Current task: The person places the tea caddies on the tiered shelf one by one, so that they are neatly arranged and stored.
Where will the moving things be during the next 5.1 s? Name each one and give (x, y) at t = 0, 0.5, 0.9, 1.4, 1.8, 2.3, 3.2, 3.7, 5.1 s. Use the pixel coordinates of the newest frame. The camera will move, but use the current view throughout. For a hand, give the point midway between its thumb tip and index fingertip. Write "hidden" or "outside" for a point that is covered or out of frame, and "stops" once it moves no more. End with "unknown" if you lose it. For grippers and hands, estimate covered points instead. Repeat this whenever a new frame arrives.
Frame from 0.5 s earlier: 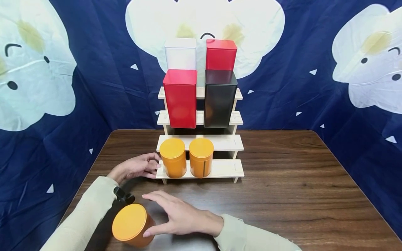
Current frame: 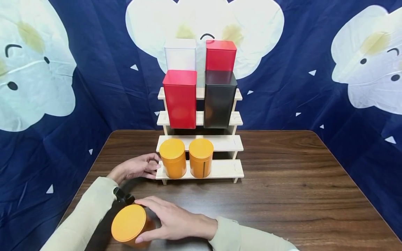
orange cylindrical tea caddy: (133, 226) (132, 227) (134, 227) (140, 222) (149, 217) (162, 209) (187, 194) (206, 188) (228, 157)

